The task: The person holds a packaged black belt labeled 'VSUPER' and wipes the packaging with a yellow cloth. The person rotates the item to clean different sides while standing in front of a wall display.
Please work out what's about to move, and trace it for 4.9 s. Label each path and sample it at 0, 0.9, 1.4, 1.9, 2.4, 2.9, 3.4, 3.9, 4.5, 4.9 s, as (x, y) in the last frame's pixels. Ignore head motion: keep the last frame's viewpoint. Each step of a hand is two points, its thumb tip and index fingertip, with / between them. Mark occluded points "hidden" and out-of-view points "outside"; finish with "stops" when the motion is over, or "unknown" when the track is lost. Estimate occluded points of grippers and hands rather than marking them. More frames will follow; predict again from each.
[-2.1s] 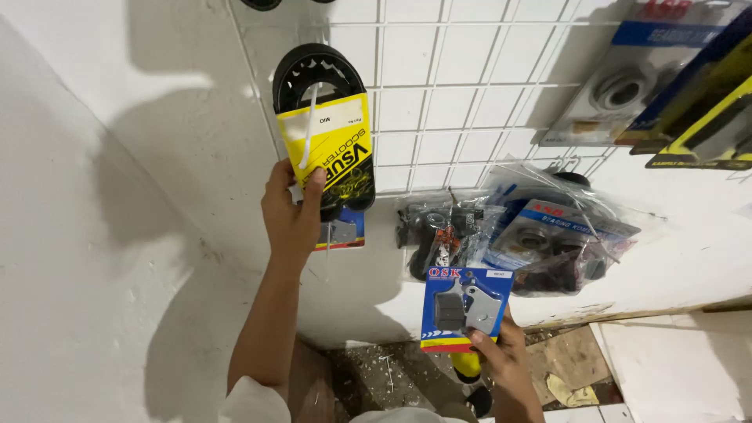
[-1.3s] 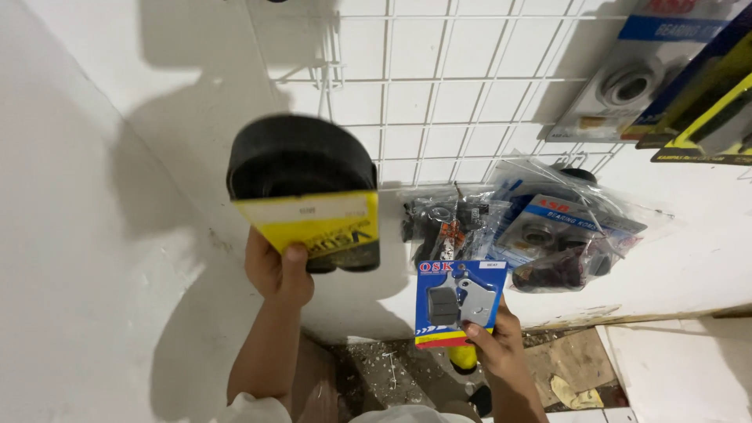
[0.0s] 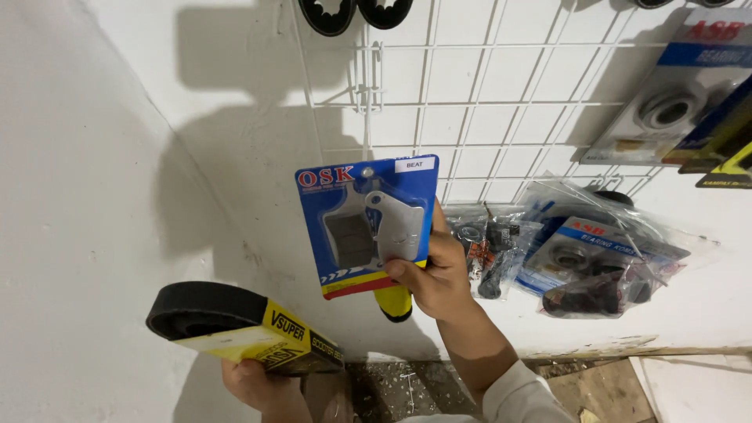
black VSUPER belt in yellow sleeve: (247, 329) (259, 322) (265, 321) (271, 331) (398, 326) (510, 360) (522, 415) (524, 374) (511, 312) (502, 291)
blue OSK brake pad pack: (369, 224) (367, 169) (370, 151) (353, 133) stops
yellow cloth with black trim: (394, 302) (387, 241) (390, 227) (434, 219) (500, 337) outside outside outside (546, 380) (537, 347)
left hand: (237, 365)/(245, 320) (251, 356)/(252, 321) (256, 356)/(257, 325) (259, 366)/(274, 324) (384, 367)/(377, 333) (477, 413)/(501, 378) outside outside/(511, 391) (474, 364)/(482, 343) (477, 340)/(476, 318)
right hand: (384, 268)/(385, 257) (380, 199)/(373, 193) (380, 186)/(378, 190) (417, 216)/(421, 213) (490, 349)/(514, 291) outside/(560, 417) outside outside (560, 401)/(574, 366) (546, 361)/(558, 330)

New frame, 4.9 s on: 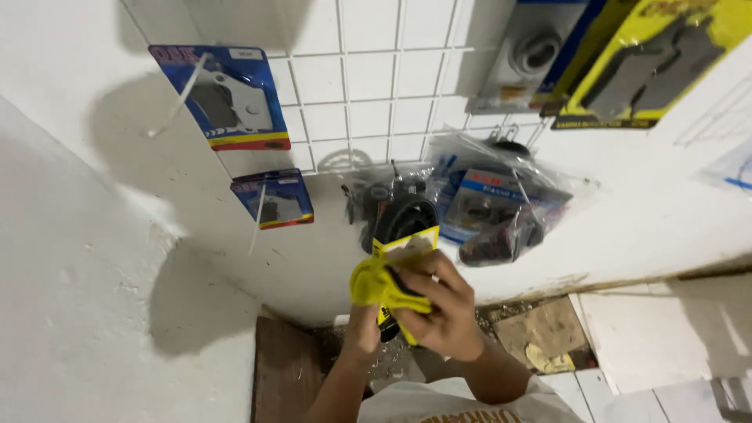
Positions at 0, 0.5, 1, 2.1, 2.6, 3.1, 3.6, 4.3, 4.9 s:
black VSUPER belt in yellow sleeve: (404, 244) (399, 250) (394, 244) (385, 280) (388, 263) (389, 251) (398, 246) (405, 220) (387, 235)
yellow cloth with black trim: (387, 290) (413, 201) (419, 184) (427, 261) (386, 297) (388, 270) (430, 234) (404, 270) (406, 281)
left hand: (374, 290)/(384, 271) (377, 268)/(382, 256) (369, 262)/(382, 251) (346, 300)/(378, 283) (349, 298)/(376, 280) (352, 286)/(378, 270) (366, 272)/(390, 256) (395, 261)/(402, 247) (359, 268)/(384, 248)
right hand: (397, 302)/(402, 274) (420, 211)/(435, 184) (427, 193)/(444, 174) (430, 265)/(447, 251) (395, 311)/(404, 277) (383, 295)/(391, 265) (423, 259)/(432, 232) (423, 271)/(429, 243) (409, 310)/(407, 280)

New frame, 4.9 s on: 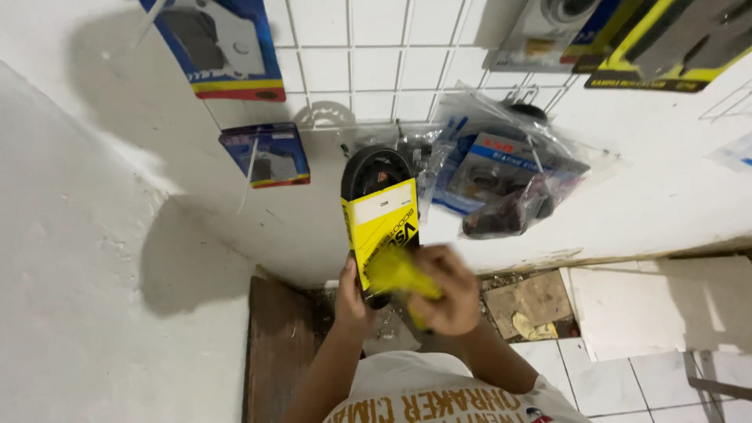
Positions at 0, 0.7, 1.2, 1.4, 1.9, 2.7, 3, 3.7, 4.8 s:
black VSUPER belt in yellow sleeve: (381, 223) (359, 230) (353, 225) (349, 225) (353, 220) (378, 207) (379, 201) (372, 197) (372, 220)
yellow cloth with black trim: (401, 276) (383, 312) (375, 319) (413, 282) (405, 289) (418, 281) (443, 255) (397, 291) (383, 316)
left hand: (350, 258)/(378, 237) (328, 275)/(368, 257) (322, 268)/(368, 247) (321, 267)/(359, 240) (325, 264)/(362, 232) (346, 243)/(385, 225) (349, 238)/(385, 212) (338, 234)/(383, 222) (333, 258)/(381, 247)
right hand: (402, 307)/(402, 275) (403, 315)/(407, 289) (385, 334)/(383, 303) (414, 292)/(423, 265) (412, 291)/(424, 265) (430, 288)/(433, 255) (449, 270)/(450, 235) (408, 307)/(400, 275) (391, 327)/(386, 295)

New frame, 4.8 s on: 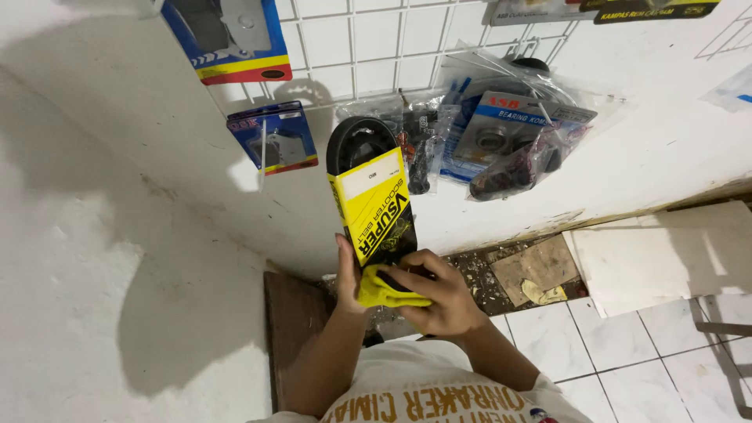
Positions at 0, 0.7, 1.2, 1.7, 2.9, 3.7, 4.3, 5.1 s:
black VSUPER belt in yellow sleeve: (371, 197) (350, 196) (367, 179) (387, 177) (418, 213) (403, 207) (393, 201) (392, 210)
yellow cloth with black trim: (389, 290) (413, 253) (425, 224) (436, 225) (473, 184) (450, 162) (434, 176) (413, 173)
left hand: (335, 238)/(382, 224) (318, 233)/(362, 202) (337, 220)/(369, 192) (357, 215)/(395, 189) (380, 237)/(408, 224) (368, 234)/(390, 223) (358, 230)/(385, 217) (367, 232)/(389, 220)
right hand: (398, 301)/(390, 268) (417, 267)/(410, 233) (432, 243)/(426, 206) (442, 242)/(433, 206) (472, 210)/(478, 182) (464, 171)/(469, 135) (441, 189)/(436, 154) (421, 188)/(428, 156)

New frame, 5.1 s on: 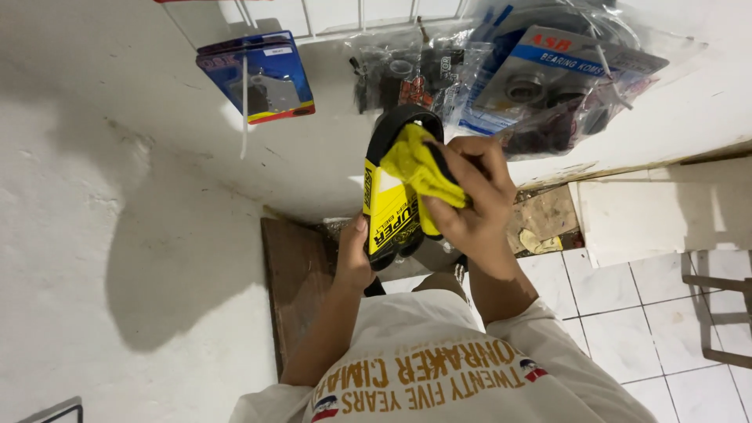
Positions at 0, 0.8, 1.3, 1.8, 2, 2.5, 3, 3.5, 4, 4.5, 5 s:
black VSUPER belt in yellow sleeve: (392, 190) (408, 185) (415, 185) (403, 184) (401, 187) (406, 191) (417, 182) (398, 185) (413, 196) (413, 198) (404, 196)
yellow cloth with black trim: (423, 168) (464, 150) (474, 141) (433, 156) (460, 129) (467, 163) (427, 214) (471, 177) (440, 185) (478, 158) (478, 193)
left hand: (361, 217)/(388, 200) (363, 215)/(396, 203) (374, 210)/(404, 200) (368, 213)/(399, 196) (360, 217)/(387, 201) (364, 222)/(394, 207) (375, 221)/(399, 207) (354, 217)/(384, 200) (377, 224)/(402, 209) (373, 228)/(403, 213) (361, 225)/(394, 206)
right hand: (431, 187)/(444, 146) (469, 163)/(487, 130) (477, 155)/(493, 121) (435, 186)/(454, 140) (464, 147)/(483, 104) (475, 182)/(487, 148) (429, 234)/(430, 188) (485, 191)/(495, 153) (449, 208)/(469, 155) (481, 178)/(501, 132) (483, 207)/(495, 173)

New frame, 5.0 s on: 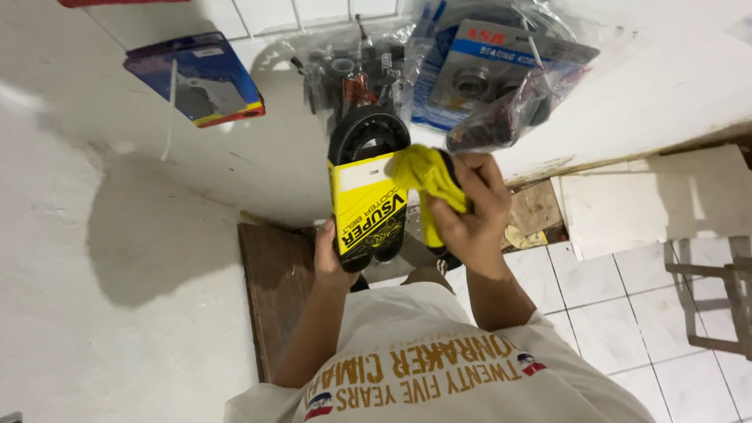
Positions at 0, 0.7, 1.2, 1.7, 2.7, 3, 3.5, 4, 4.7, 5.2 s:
black VSUPER belt in yellow sleeve: (369, 190) (380, 195) (367, 186) (388, 199) (365, 192) (366, 182) (364, 178) (347, 176) (349, 162) (359, 153)
yellow cloth with black trim: (429, 181) (394, 180) (432, 178) (418, 169) (369, 178) (378, 178) (388, 149) (363, 154) (348, 200) (338, 202)
left hand: (327, 220)/(360, 200) (345, 224)/(373, 211) (327, 219)/(354, 200) (351, 223)/(379, 214) (334, 221)/(361, 209) (332, 216)/(363, 201) (329, 212)/(359, 194) (310, 210)/(345, 191) (311, 203)/(341, 185) (329, 202)/(355, 185)
right hand: (435, 195)/(443, 161) (393, 202)/(400, 159) (441, 191)/(451, 152) (426, 191)/(440, 149) (380, 192)/(382, 149) (379, 212)/(381, 171) (388, 170)/(404, 132) (369, 169)/(375, 126) (361, 213)/(359, 166) (363, 213)/(359, 168)

